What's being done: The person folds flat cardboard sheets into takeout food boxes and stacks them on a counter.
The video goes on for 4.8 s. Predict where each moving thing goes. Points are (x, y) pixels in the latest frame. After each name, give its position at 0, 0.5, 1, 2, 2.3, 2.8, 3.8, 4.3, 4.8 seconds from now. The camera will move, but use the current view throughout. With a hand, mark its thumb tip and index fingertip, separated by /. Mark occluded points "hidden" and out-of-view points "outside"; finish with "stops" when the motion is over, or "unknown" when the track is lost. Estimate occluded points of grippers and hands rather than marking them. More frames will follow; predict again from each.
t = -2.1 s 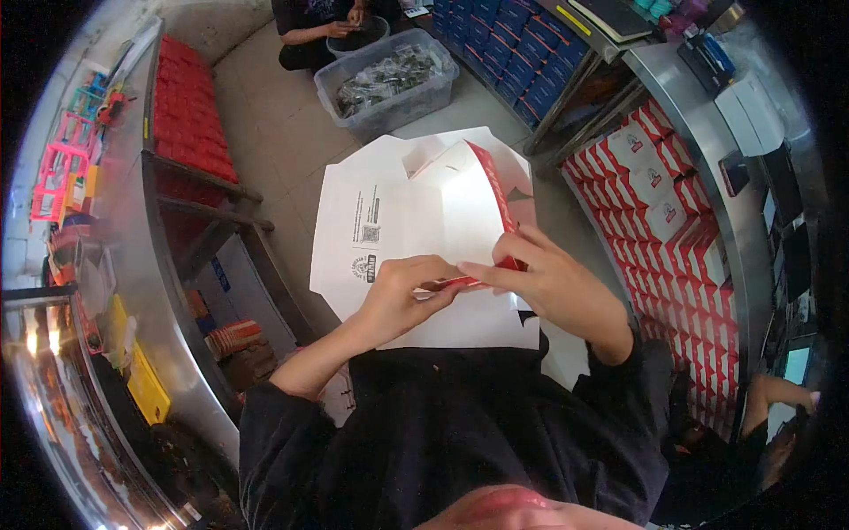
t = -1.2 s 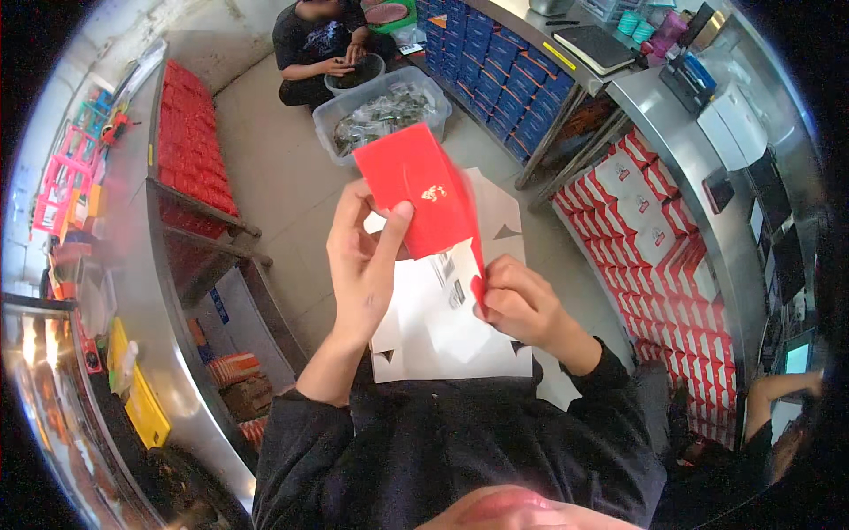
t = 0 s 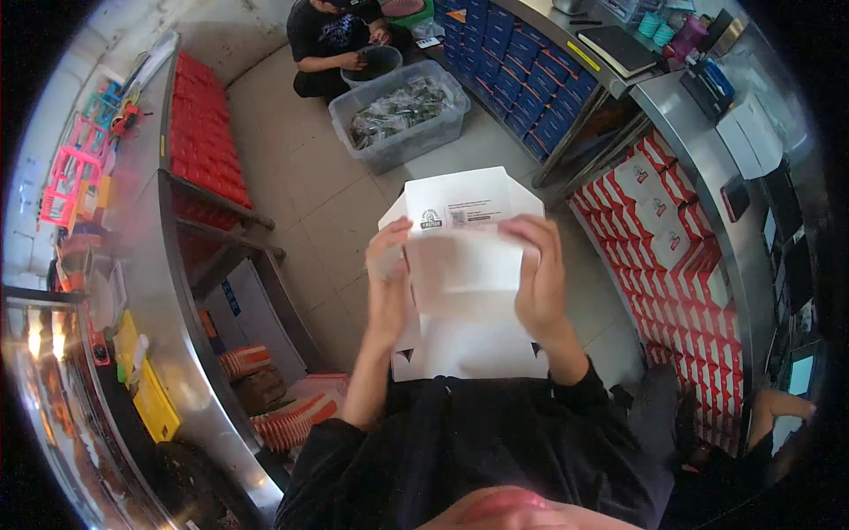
red and white cardboard takeout box: (462, 272) (460, 273) (470, 285) (623, 202) (655, 253) (704, 268) (686, 245) stops
red and white cardboard takeout box: (462, 219) (462, 219) (462, 219) (462, 219) (479, 271) (491, 271) (470, 270) (465, 232) (530, 259)
left hand: (415, 267)/(395, 236) (402, 304)/(414, 265) (430, 322)/(437, 294) (559, 294)/(542, 220) (561, 306)/(559, 249) (543, 314)/(533, 279) (483, 308)/(485, 297) (538, 284)/(534, 262) (482, 328)/(491, 305)
right hand: (517, 255)/(512, 225) (543, 281)/(525, 243) (530, 307)/(521, 281) (545, 304)/(611, 252) (647, 292)/(649, 290) (689, 284)/(698, 285) (545, 376)/(550, 323) (551, 308)/(569, 264) (612, 330)/(618, 256)

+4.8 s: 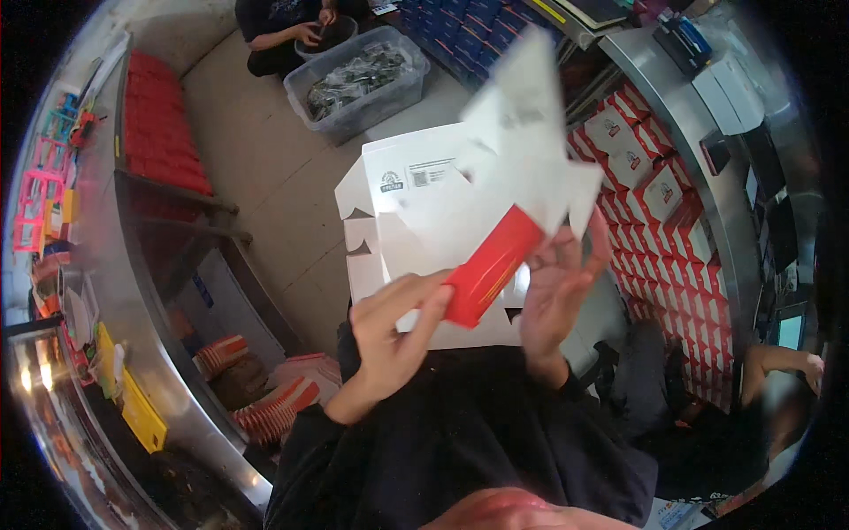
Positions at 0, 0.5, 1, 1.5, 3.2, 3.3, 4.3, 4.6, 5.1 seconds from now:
red and white cardboard takeout box: (491, 212) (427, 254) (462, 218) (409, 193) (429, 212) (432, 213) (430, 222) (403, 236) (412, 258)
left hand: (444, 294)/(450, 267) (420, 295)/(401, 255) (443, 301)/(326, 192) (422, 281)/(414, 241) (427, 246)/(428, 215) (431, 242)/(427, 207) (413, 199)/(387, 147) (467, 270)/(458, 238) (473, 285)/(476, 252)
right hand: (591, 285)/(590, 203) (448, 318)/(444, 278) (517, 274)/(525, 191) (441, 300)/(426, 257) (455, 309)/(461, 312) (446, 304)/(456, 305) (495, 288)/(532, 278) (495, 290)/(509, 270) (509, 296)/(513, 277)

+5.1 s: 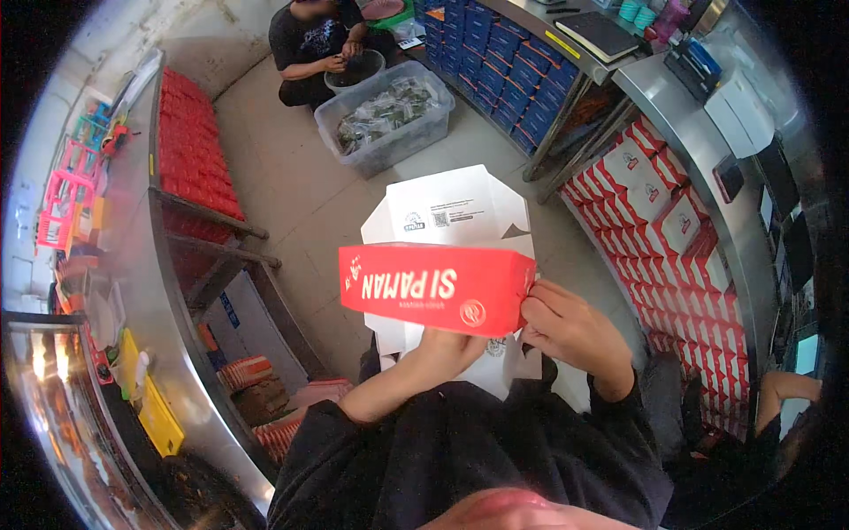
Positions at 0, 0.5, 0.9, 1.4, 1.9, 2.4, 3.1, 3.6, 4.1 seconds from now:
red and white cardboard takeout box: (438, 294) (443, 247) (447, 290) (458, 277) (461, 283) (467, 273) (485, 263) (567, 226) (637, 197)
red and white cardboard takeout box: (451, 228) (451, 228) (451, 228) (451, 228) (451, 228) (451, 228) (451, 228) (451, 228) (462, 264)
left hand: (494, 322)/(497, 291) (442, 324)/(457, 319) (377, 280)/(361, 256) (415, 274)/(389, 260) (391, 300)/(401, 273) (420, 298)/(423, 265) (445, 310)/(464, 271) (507, 306)/(504, 248) (539, 289)/(539, 252)
right hand: (526, 333)/(530, 316) (553, 347)/(555, 323) (514, 262)/(512, 237) (519, 274)/(522, 229) (522, 278)/(521, 246) (520, 303)/(519, 270) (484, 309)/(473, 239) (553, 312)/(589, 270) (637, 229)/(638, 230)

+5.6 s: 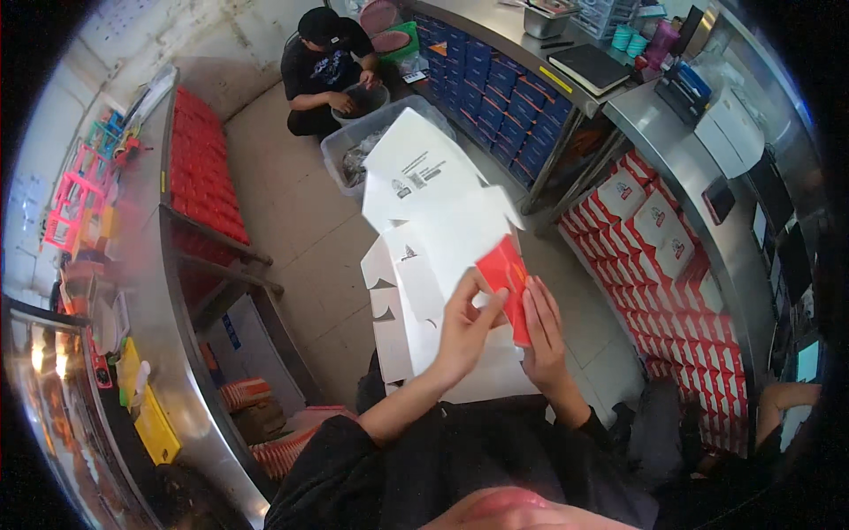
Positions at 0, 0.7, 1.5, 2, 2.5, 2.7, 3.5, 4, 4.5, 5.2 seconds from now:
red and white cardboard takeout box: (451, 245) (506, 290) (492, 280) (427, 269) (434, 273) (436, 271) (424, 259) (409, 310) (448, 308) (451, 300)
left hand: (501, 288)/(500, 281) (446, 342)/(446, 327) (418, 336)/(345, 271) (443, 336)/(438, 304) (450, 339)/(457, 319) (447, 345)/(457, 317) (397, 278)/(392, 258) (463, 342)/(461, 303) (400, 332)/(397, 318) (410, 302)/(382, 284)
right hand: (526, 329)/(531, 289) (552, 306)/(562, 273) (520, 350)/(531, 293) (451, 358)/(452, 315) (507, 347)/(488, 328) (498, 354)/(470, 332) (468, 366)/(467, 359) (484, 348)/(494, 336) (515, 286)/(541, 255) (506, 295)/(509, 253)

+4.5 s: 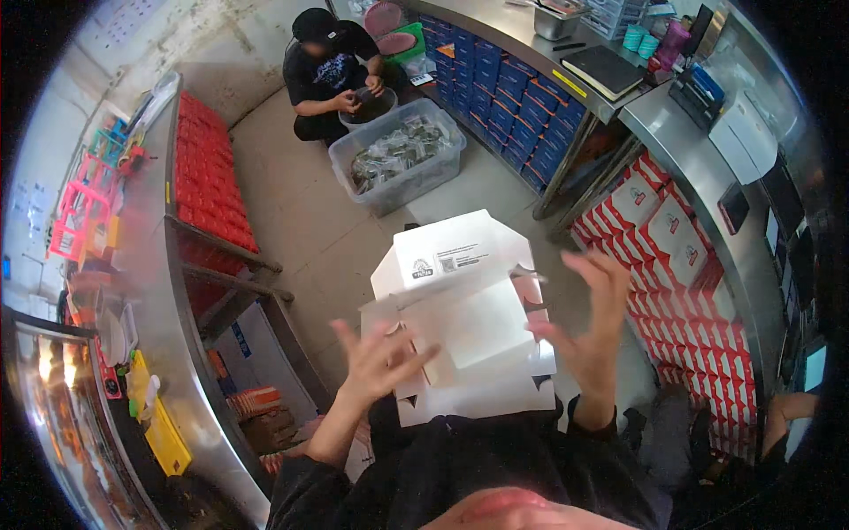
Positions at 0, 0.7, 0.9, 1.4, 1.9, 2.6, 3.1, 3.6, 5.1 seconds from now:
red and white cardboard takeout box: (464, 325) (450, 313) (458, 306) (449, 309) (455, 320) (461, 316) (617, 266) (632, 204) (672, 200)
red and white cardboard takeout box: (458, 258) (458, 258) (458, 258) (458, 258) (458, 258) (458, 258) (458, 258) (466, 313) (461, 277)
left hand: (415, 350)/(412, 337) (426, 321)/(397, 304) (404, 316)/(407, 282) (389, 340)/(415, 328) (451, 368)/(468, 316) (449, 357)/(475, 312) (558, 354)/(560, 286) (549, 364)/(556, 343) (529, 334)/(522, 299)
right hand: (535, 309)/(562, 277) (524, 315)/(529, 273) (545, 301)/(529, 272) (525, 326)/(511, 304) (503, 359)/(502, 287) (491, 357)/(481, 295) (554, 327)/(593, 295) (632, 228)/(630, 230) (528, 360)/(557, 308)

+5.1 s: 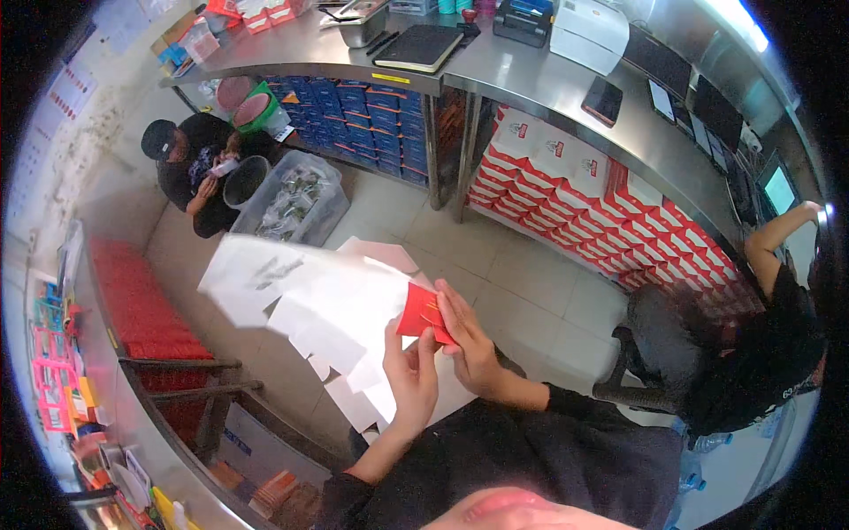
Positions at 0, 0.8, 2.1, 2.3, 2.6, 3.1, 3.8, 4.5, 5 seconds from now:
red and white cardboard takeout box: (348, 311) (361, 308) (337, 308) (324, 314) (320, 314) (337, 309) (339, 310) (305, 309) (315, 354)
left hand: (427, 331)/(405, 305) (352, 368)/(317, 356) (376, 351)/(331, 323) (370, 356)/(336, 329) (364, 355)/(350, 333) (345, 367)/(356, 356) (368, 371)/(372, 359) (291, 344)/(276, 320) (365, 362)/(340, 341)
right hand: (437, 355)/(439, 297) (375, 345)/(365, 307) (381, 385)/(350, 355) (389, 376)/(364, 350) (381, 370)/(360, 354) (413, 392)/(410, 394) (392, 366)/(361, 361) (370, 363)/(368, 360) (396, 360)/(393, 349)

